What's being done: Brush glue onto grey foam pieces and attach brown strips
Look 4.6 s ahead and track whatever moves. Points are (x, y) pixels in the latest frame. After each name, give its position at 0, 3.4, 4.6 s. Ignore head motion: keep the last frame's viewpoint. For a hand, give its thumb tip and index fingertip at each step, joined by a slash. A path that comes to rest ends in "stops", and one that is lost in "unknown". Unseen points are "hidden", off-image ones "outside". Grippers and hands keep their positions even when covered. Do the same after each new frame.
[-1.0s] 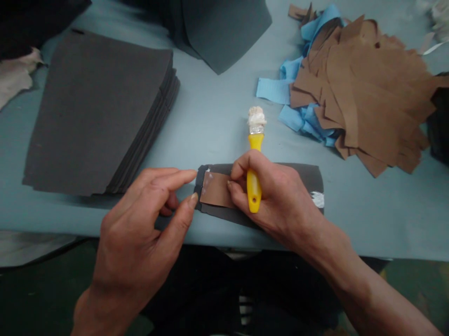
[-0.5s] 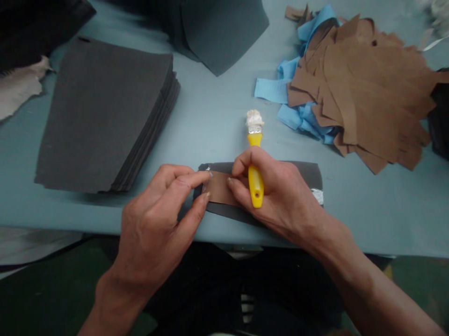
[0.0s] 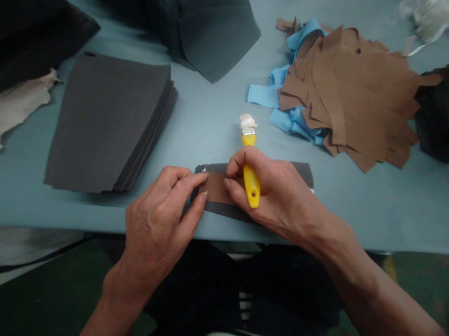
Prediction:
yellow-handled glue brush: (250, 159) (352, 183) (350, 196)
brown strip: (223, 189) (245, 188) (250, 193)
right hand: (234, 183)/(232, 177) (318, 191)/(318, 191) (297, 209)/(300, 209)

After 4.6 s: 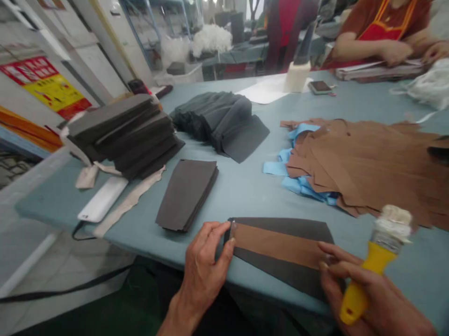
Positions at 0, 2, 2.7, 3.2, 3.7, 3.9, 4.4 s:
yellow-handled glue brush: (376, 261) outside (421, 264) hidden hidden hidden hidden
brown strip: (275, 245) (298, 296) stops
dark green fabric piece: (237, 128) (233, 132) (272, 190) (307, 207) (310, 193) (302, 168) (283, 203)
left hand: (229, 238)/(233, 224) (240, 105)/(234, 111) (273, 172)/(290, 173) (334, 209)/(338, 215) (247, 212)/(251, 208) (235, 209)/(260, 206) (257, 233)/(241, 226)
right hand: (323, 269)/(328, 270) (419, 235)/(418, 241) (331, 281)/(355, 306) (437, 291)/(435, 303) (411, 173)/outside unknown

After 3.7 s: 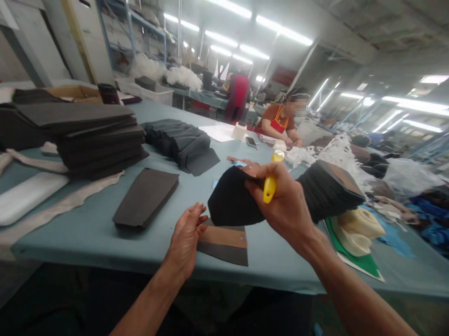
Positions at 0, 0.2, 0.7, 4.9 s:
yellow-handled glue brush: (274, 171) (272, 153) (281, 196) (241, 200)
dark green fabric piece: (235, 199) (229, 184) (226, 210) (222, 245)
left hand: (201, 202)/(202, 206) (195, 199)/(208, 205) (205, 211)/(196, 212) (151, 205)/(154, 202)
right hand: (252, 181)/(256, 178) (247, 167)/(256, 159) (259, 200)/(267, 197) (245, 199)/(236, 203)

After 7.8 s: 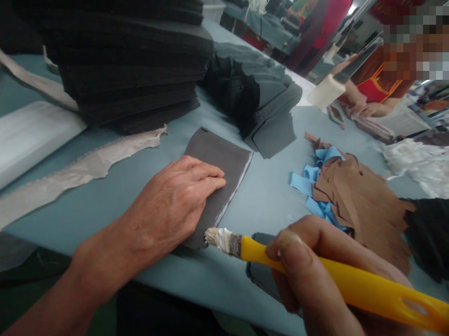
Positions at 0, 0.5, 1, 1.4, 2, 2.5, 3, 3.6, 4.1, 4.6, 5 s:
yellow-handled glue brush: (309, 271) (350, 176) (280, 141) (255, 116) (253, 116) (245, 124) (238, 137) (231, 177) (218, 222) (218, 235) (409, 214)
left hand: (207, 188)/(227, 182) (212, 192)/(227, 185) (249, 215)/(231, 185) (240, 214)/(227, 187) (239, 219)/(229, 189) (242, 215)/(229, 190) (244, 214)/(230, 186) (238, 211)/(242, 189) (241, 214)/(241, 185) (237, 219)/(238, 185) (220, 204)/(228, 192)
right hand: (275, 220)/(282, 282) (332, 147)/(321, 172) (277, 109)/(269, 139) (247, 85)/(248, 116) (248, 94)/(245, 114) (238, 106)/(235, 121) (224, 117)/(228, 140) (205, 153)/(215, 194) (178, 190)/(202, 250) (185, 196)/(217, 259) (409, 179)/(403, 204)

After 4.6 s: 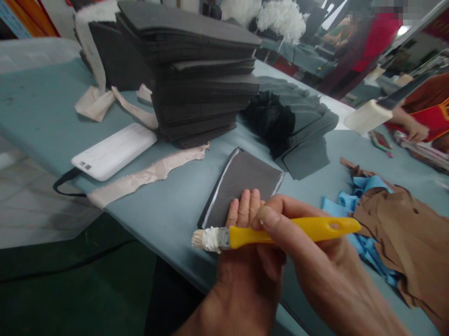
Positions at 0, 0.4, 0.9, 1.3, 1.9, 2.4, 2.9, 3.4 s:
yellow-handled glue brush: (274, 233) outside outside outside outside outside hidden hidden
grey foam piece: (242, 187) (242, 187) (242, 187) (242, 187) (249, 188) (250, 181) (333, 203) outside
left hand: (271, 232)/(273, 200) (257, 214)/(262, 205) (219, 247)/(248, 206) (224, 240)/(242, 208) (230, 229)/(243, 213) (231, 208)/(240, 203) (396, 289)/(347, 259) outside/(439, 334)
right hand: (253, 201)/(268, 254) outside outside outside outside/(424, 329) unknown

